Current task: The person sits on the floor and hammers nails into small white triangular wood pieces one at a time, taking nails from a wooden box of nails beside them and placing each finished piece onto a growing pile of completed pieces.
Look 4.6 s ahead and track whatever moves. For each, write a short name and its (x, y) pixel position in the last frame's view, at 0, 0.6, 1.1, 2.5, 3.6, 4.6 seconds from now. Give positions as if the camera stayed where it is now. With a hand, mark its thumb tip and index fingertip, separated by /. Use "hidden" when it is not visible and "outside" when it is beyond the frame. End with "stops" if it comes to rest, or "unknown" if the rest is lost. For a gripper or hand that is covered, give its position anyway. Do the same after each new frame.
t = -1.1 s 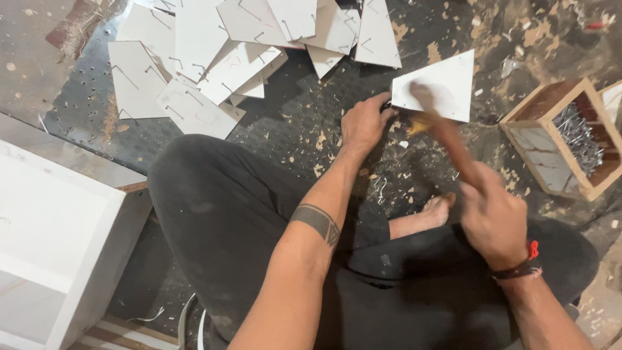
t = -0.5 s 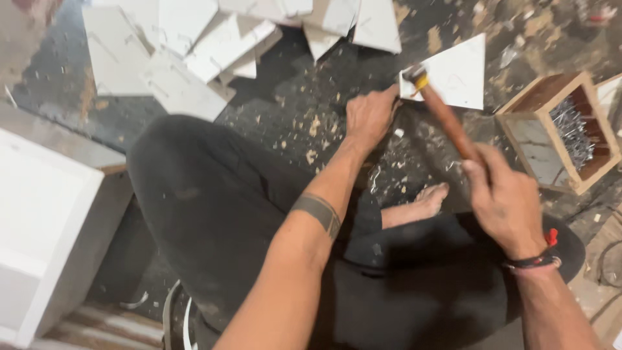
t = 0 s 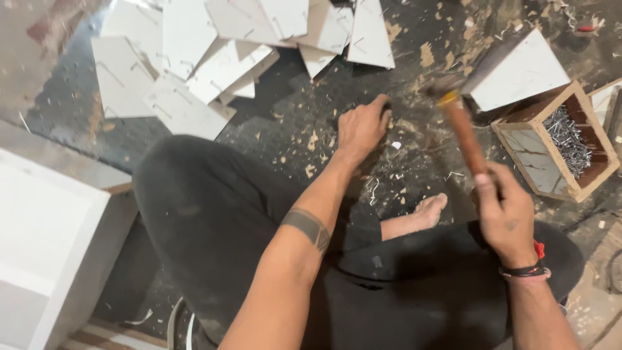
wooden-handled hammer: (465, 138) (586, 147) (526, 133) (464, 109) stops
tapered white wooden box assembly: (515, 70) (539, 78) (452, 100) (387, 96) (366, 67) (366, 67)
white trapezoid panel with nails: (370, 37) (370, 37) (370, 37) (370, 37) (362, 98) (359, 84)
left hand: (389, 110)/(386, 101) (491, 71)/(522, 46) (396, 124)/(390, 117) (345, 54)/(345, 35) (346, 59)/(367, 46) (339, 104)/(347, 79)
right hand: (479, 172)/(478, 166) (542, 175)/(522, 168) (490, 154)/(485, 149) (376, 137)/(396, 117) (422, 104)/(417, 94) (371, 115)/(377, 101)

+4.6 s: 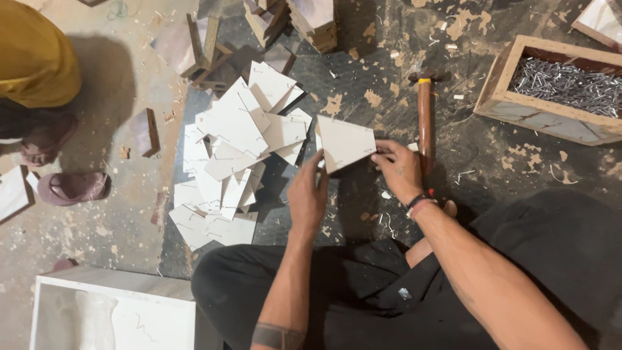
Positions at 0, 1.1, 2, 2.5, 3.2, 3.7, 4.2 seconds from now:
wooden-handled hammer: (425, 122) (425, 122) (425, 122) (425, 122) (420, 126) (383, 196) (408, 193)
left hand: (327, 169)/(321, 150) (339, 169)/(322, 152) (341, 166)/(315, 153) (342, 160)/(315, 148) (345, 158)/(319, 146) stops
right hand: (373, 157)/(373, 143) (372, 154)/(374, 148) (368, 156)/(371, 152) (368, 156)/(372, 153) (420, 140)/(417, 142) (387, 214)/(382, 217) (405, 220)/(398, 215)

